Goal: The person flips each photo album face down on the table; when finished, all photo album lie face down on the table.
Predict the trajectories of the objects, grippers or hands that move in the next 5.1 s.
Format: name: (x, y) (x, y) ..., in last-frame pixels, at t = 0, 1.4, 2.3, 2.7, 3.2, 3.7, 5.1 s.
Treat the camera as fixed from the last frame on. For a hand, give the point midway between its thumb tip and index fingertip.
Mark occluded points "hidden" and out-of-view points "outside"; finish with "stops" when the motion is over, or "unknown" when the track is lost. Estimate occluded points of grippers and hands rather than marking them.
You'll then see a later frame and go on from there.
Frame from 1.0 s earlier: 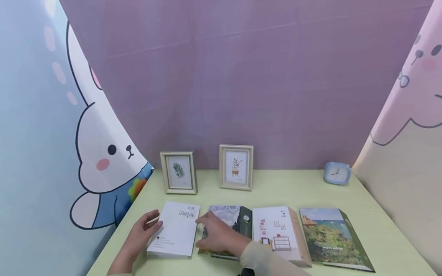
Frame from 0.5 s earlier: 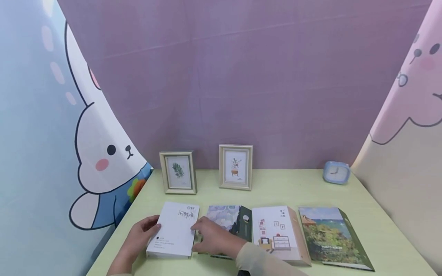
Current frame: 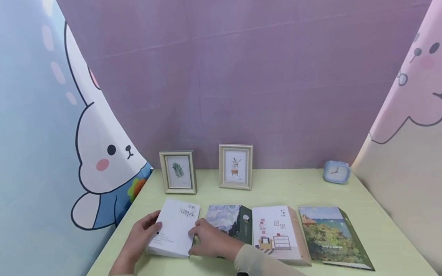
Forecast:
white photo album: (174, 228) (175, 225) (183, 222) (182, 225) stops
left hand: (160, 217) (164, 208) (175, 217) (176, 218) (176, 221) (175, 223) (177, 225)
right hand: (187, 245) (181, 220) (189, 212) (192, 217) (193, 221) (192, 225) (193, 228)

